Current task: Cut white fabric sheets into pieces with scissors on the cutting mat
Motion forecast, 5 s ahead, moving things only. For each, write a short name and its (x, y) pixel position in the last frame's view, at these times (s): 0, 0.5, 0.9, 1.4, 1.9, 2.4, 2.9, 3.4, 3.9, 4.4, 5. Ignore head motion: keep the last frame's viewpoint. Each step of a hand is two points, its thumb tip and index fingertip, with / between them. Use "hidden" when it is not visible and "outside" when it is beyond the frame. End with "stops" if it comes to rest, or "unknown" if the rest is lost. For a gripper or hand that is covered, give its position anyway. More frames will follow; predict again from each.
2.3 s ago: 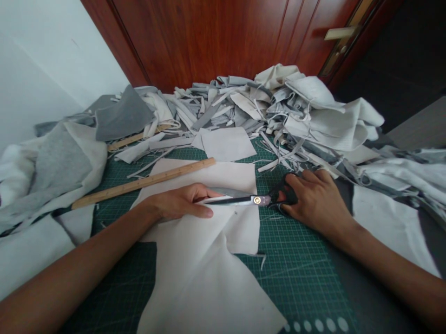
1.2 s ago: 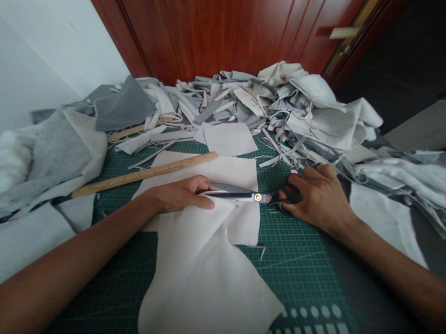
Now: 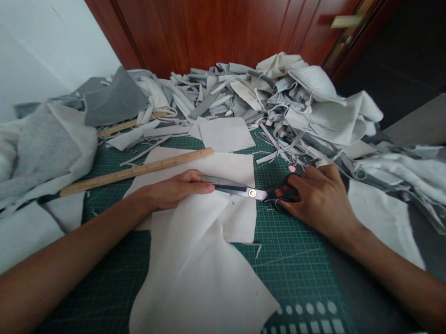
black tailor scissors: (252, 193) (249, 186) (248, 183) (254, 175) (257, 177) (251, 184) (250, 186) (252, 187) (250, 187) (249, 186) (249, 183)
right hand: (281, 189)/(290, 195) (277, 191)/(282, 185) (276, 190)/(280, 184) (273, 189)/(282, 190) (274, 191)/(283, 193) (273, 197)/(279, 195) (271, 199)/(277, 195) (270, 201)/(280, 199) stops

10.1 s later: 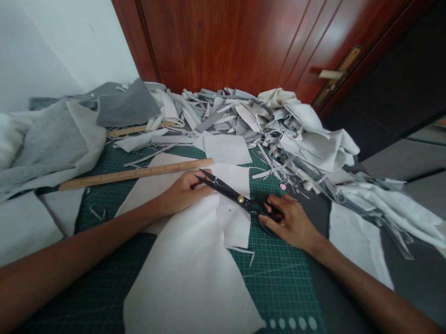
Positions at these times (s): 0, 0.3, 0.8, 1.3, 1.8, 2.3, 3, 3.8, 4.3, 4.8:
black tailor scissors: (240, 199) (241, 197) (256, 185) (244, 197) (247, 193) stops
white fabric sheet: (192, 266) (192, 267) (192, 266) (192, 267) (193, 264) (196, 259) stops
left hand: (217, 191)/(215, 191) (217, 189)/(217, 189) (221, 188)/(211, 194) (220, 190)/(220, 188) (214, 177)/(216, 180) (208, 171)/(211, 173) (208, 170)/(211, 173) (208, 169)/(211, 174) (209, 170)/(211, 176) (212, 174)/(210, 182)
right hand: (258, 216)/(270, 218) (259, 214)/(271, 218) (266, 206)/(274, 209) (263, 211)/(272, 211) (264, 209)/(274, 208) (264, 207)/(275, 209) (264, 207)/(277, 212) stops

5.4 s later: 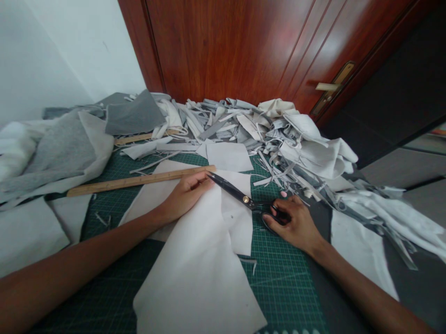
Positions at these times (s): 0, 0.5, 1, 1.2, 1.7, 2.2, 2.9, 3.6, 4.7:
left hand: (217, 182)/(220, 184) (216, 181)/(221, 183) (218, 181)/(215, 190) (217, 182)/(216, 190) (218, 183)/(219, 188) (220, 188)/(223, 190) (218, 190)/(223, 191) (217, 187)/(224, 187) (221, 191)/(226, 191)

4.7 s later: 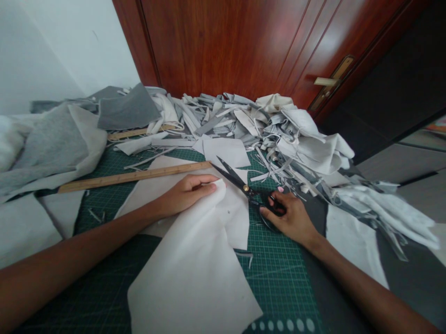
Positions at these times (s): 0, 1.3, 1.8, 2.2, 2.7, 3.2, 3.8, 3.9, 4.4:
black tailor scissors: (246, 188) (257, 194) (272, 191) (277, 190) (277, 189) (271, 190) (266, 188) (267, 187) (270, 188)
white fabric sheet: (193, 263) (125, 217) (149, 225) (167, 231) (190, 238) (189, 244) stops
long wooden ruler: (137, 176) (137, 176) (137, 176) (137, 176) (137, 176) (137, 176) (134, 172) (130, 166) (183, 249)
left hand: (217, 187)/(223, 187) (97, 172)/(100, 169) unknown
right hand: (260, 208)/(272, 211) (266, 204)/(280, 206) (279, 201)/(289, 195) (281, 200)/(292, 194) (283, 199)/(290, 191) (283, 199)/(288, 190) (281, 194)/(282, 184) (281, 194)/(282, 184) (285, 188)/(284, 179)

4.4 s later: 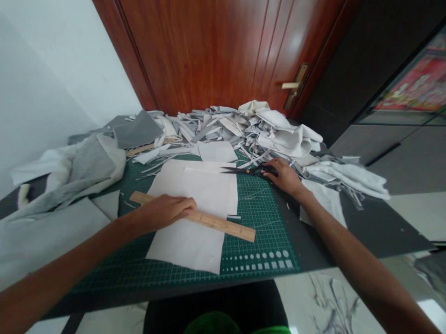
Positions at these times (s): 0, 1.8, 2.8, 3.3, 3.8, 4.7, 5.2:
black tailor scissors: (249, 171) (240, 175) stops
white fabric sheet: (195, 218) (195, 218) (199, 213) (218, 220) stops
long wooden ruler: (192, 215) (191, 220) (201, 219) (216, 222) (222, 219) (218, 225) (218, 224)
small pink tailor's chalk: hidden hidden (214, 270) (257, 267) (260, 268) (257, 232) (260, 232)
left hand: (190, 210)/(187, 215) (193, 222)/(202, 217) (169, 219)/(168, 216) (181, 225)/(180, 221) (190, 228)/(188, 223) (187, 234)/(186, 231) (190, 228)/(191, 232)
right hand: (264, 172)/(264, 166) (254, 163)/(258, 163) (217, 269)/(203, 267) (255, 267)/(247, 269) (260, 270)/(259, 274) (259, 235)/(252, 232) (259, 232)/(257, 232)

